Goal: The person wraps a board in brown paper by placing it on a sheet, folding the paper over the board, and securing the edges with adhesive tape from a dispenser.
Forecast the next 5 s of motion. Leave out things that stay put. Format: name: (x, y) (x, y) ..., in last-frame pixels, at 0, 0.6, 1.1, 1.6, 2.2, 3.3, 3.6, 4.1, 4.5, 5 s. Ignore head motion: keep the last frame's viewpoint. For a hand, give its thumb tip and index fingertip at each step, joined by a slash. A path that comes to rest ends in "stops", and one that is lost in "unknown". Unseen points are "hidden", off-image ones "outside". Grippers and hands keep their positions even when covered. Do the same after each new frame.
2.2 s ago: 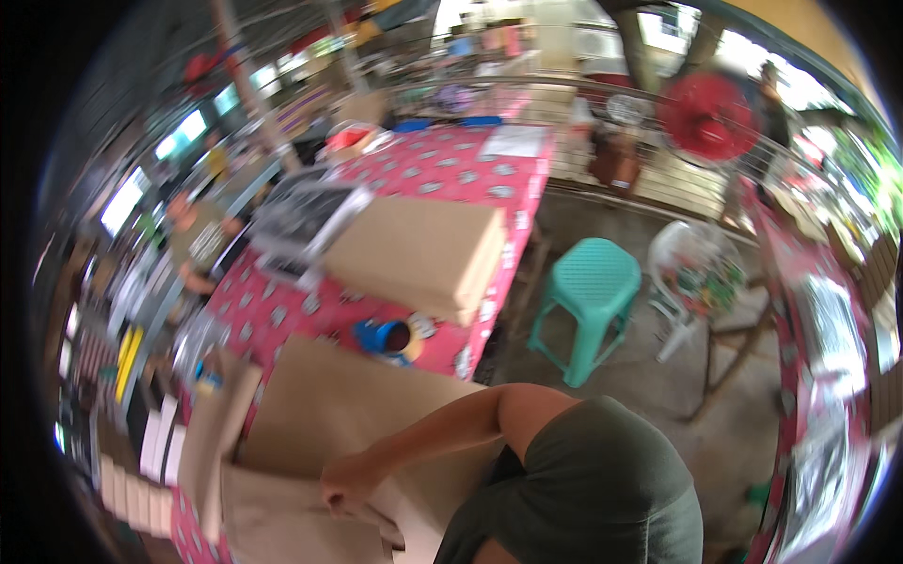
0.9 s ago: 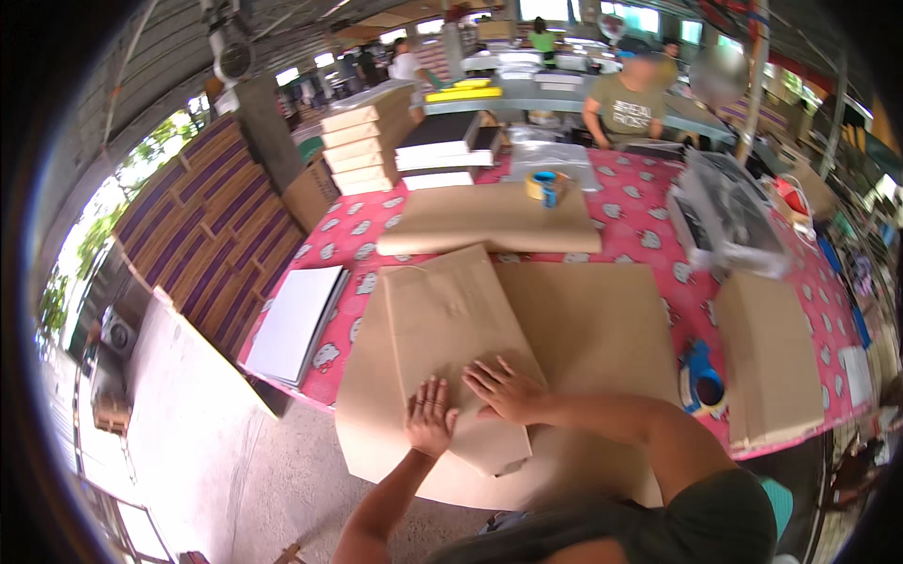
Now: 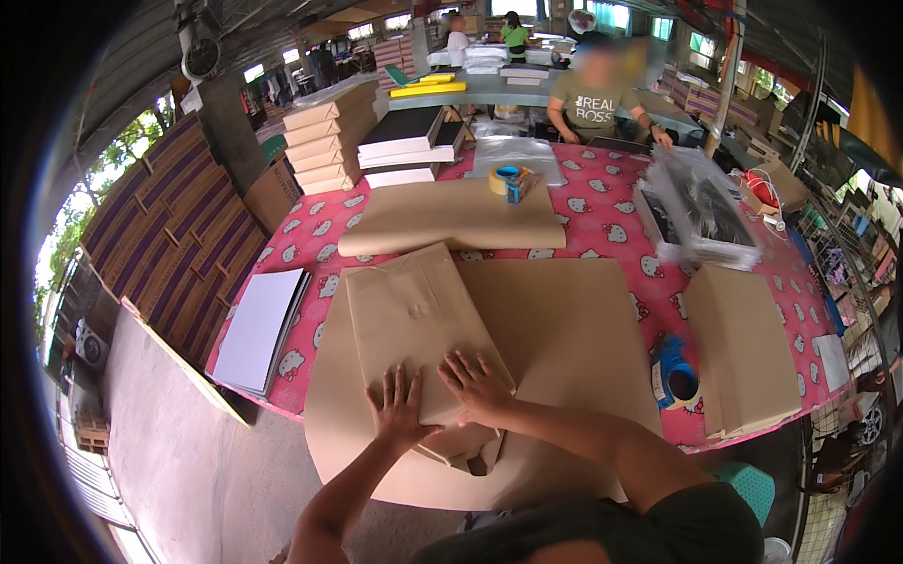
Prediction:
left hand: (441, 429)/(418, 371) (441, 426)/(419, 371) (442, 428)/(421, 372) (436, 431)/(416, 376) (432, 429)/(413, 373) (432, 424)/(413, 371) (430, 423)/(415, 370) (435, 419)/(417, 379) (406, 419)/(388, 391) (407, 438)/(407, 425)

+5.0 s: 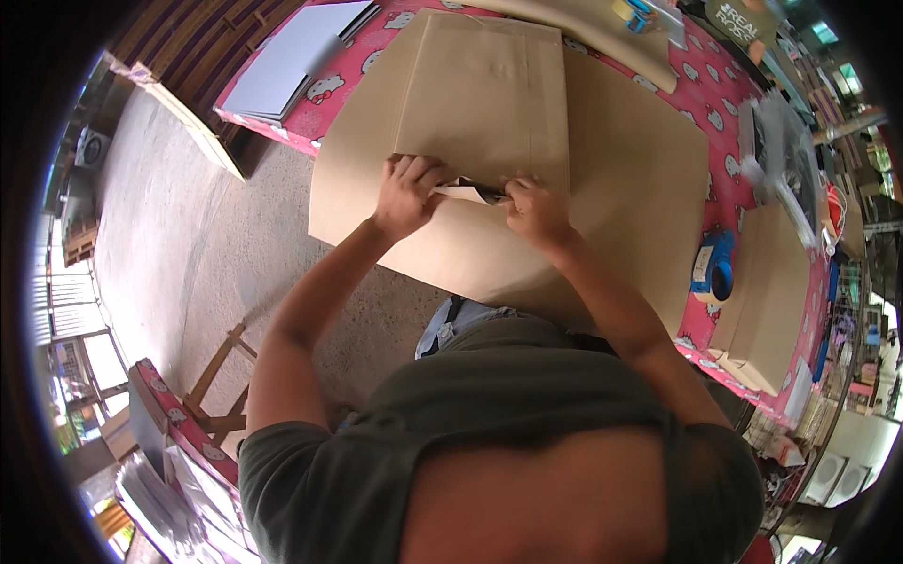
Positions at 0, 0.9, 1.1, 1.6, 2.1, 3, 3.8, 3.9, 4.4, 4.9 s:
brown paper-wrapped package: (487, 106) (488, 117) (480, 114) (490, 111) (492, 114) (490, 112) (494, 99) (483, 100) (486, 23) outside
blue tape dispenser: (714, 268) (714, 268) (714, 268) (711, 236) (459, 129) (596, 135) (727, 238) stops
left hand: (440, 189)/(449, 171) (461, 172)/(398, 131) (459, 166)/(394, 134) (461, 167)/(395, 135) (465, 167)/(383, 160) (501, 139)/(449, 114) (419, 126)/(411, 110) (363, 108)/(370, 101) (291, 3)/outside outside
right hand: (504, 203)/(507, 190) (464, 131)/(495, 114) (587, 155)/(618, 139) (695, 234)/(720, 199) (455, 123)/(441, 108) (575, 144)/(583, 140) (672, 208)/(706, 194) (613, 183)/(640, 165) (709, 44)/(645, 1) outside

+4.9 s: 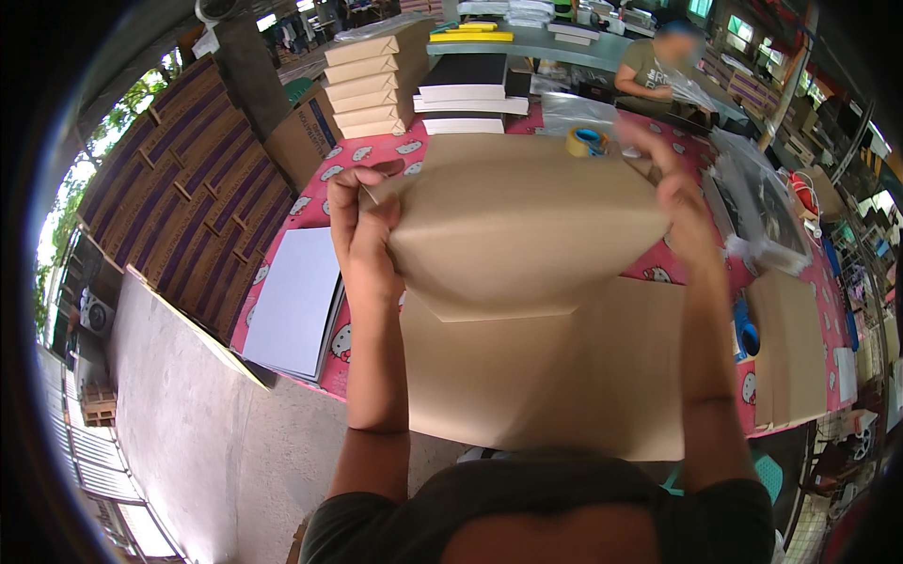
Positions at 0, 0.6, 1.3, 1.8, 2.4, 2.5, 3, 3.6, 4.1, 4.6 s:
brown paper-wrapped package: (515, 226) (477, 221) (678, 285) (779, 334) (760, 328) (760, 322) (759, 301) (799, 327) (801, 309) (801, 309)
left hand: (383, 204)/(375, 176) (392, 245)/(380, 217) (583, 380)/(595, 312) (806, 293)/(802, 301) (798, 334)/(796, 316) (793, 320)/(791, 308) (783, 276)/(780, 285) (864, 367)/(866, 327) unknown
right hand: (664, 167)/(631, 126) (617, 224)/(612, 150) (784, 385)/(796, 339) (855, 332)/(843, 340) (828, 409)/(813, 407) (829, 404)/(814, 401) (820, 403)/(808, 403) outside unknown

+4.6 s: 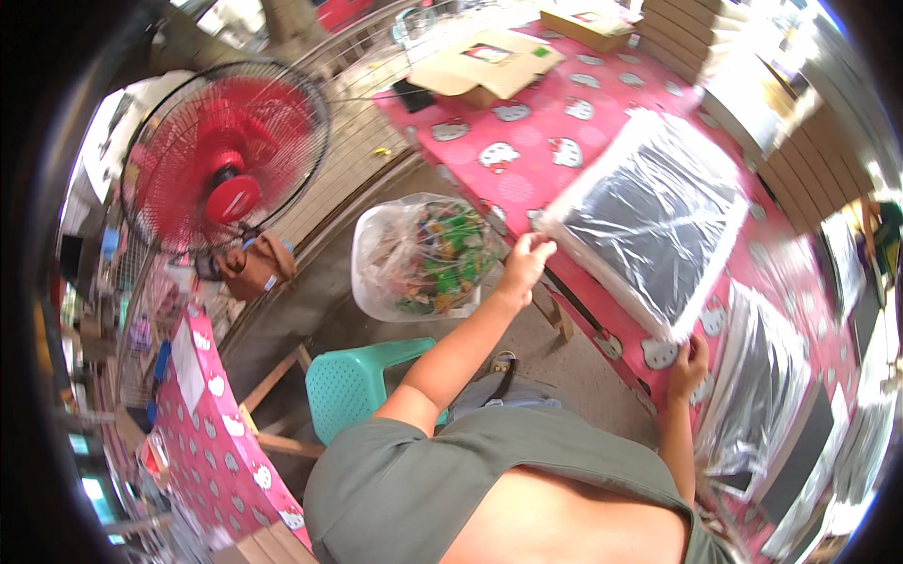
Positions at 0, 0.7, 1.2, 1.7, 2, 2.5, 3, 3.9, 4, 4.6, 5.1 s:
large brown paper sheet: (598, 529) (598, 529) (598, 529) (598, 529) (598, 529) (594, 525) outside outside outside outside outside
left hand: (546, 244)/(540, 236) (477, 480)/(480, 480) (581, 514)/(592, 511) (582, 506)/(595, 482) (583, 495)/(594, 468) (582, 491)/(586, 482) outside outside outside outside outside
right hand: (685, 340)/(690, 334) (570, 380)/(577, 376) outside unknown

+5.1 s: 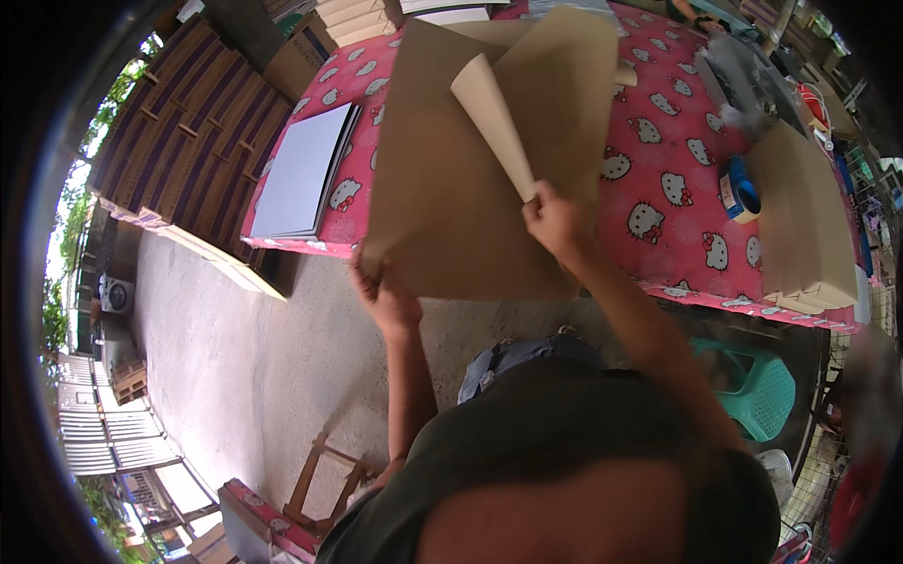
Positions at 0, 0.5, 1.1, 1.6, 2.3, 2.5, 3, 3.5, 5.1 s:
large brown paper sheet: (487, 162) (527, 160) (552, 147) (598, 175) (701, 316) stops
left hand: (389, 257)/(367, 242) (318, 261)/(299, 248) (360, 223)/(349, 213) (362, 237)/(332, 240) (742, 348)/(729, 319) (771, 438)/(772, 422) outside outside outside
right hand: (538, 201)/(544, 192) (703, 243)/(701, 244) (632, 269)/(631, 270) (634, 294)/(633, 304) (707, 537)/(703, 535) outside outside outside outside

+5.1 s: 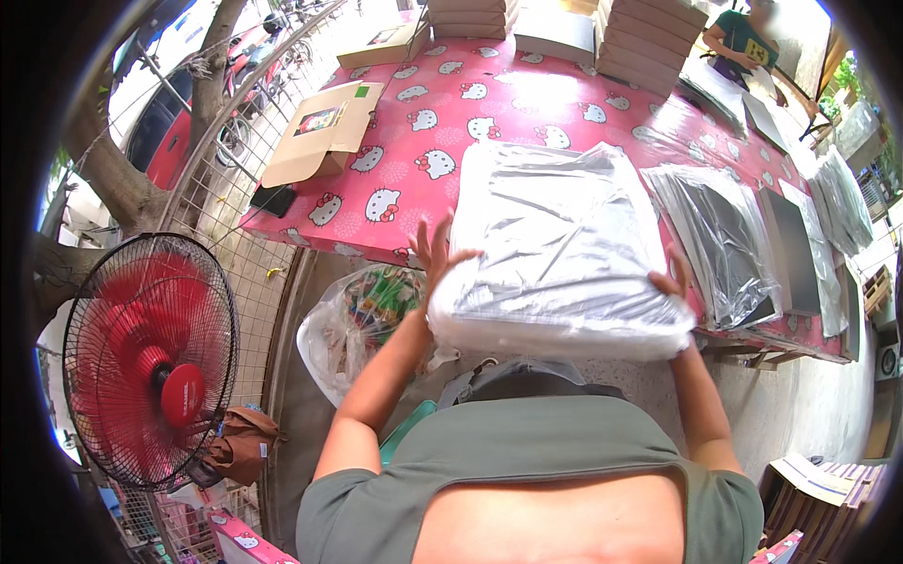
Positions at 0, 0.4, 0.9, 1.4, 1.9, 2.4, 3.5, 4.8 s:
stack of black boards in clear plastic sleeves: (557, 251) (557, 77) (554, 52) (570, 82) (569, 70) (545, 122) (756, 466) outside
left hand: (492, 274)/(481, 252) (518, 54)/(494, 38) (515, 34)/(487, 24) (502, 167)/(470, 129) (516, 78)/(483, 47) (465, 137)/(468, 118) (738, 417)/(735, 397) outside
right hand: (640, 290)/(649, 273) (637, 59)/(632, 59) (608, 168)/(609, 151) (670, 107)/(660, 99) (639, 122)/(646, 111) (582, 201)/(593, 180) (730, 509)/(731, 497) outside

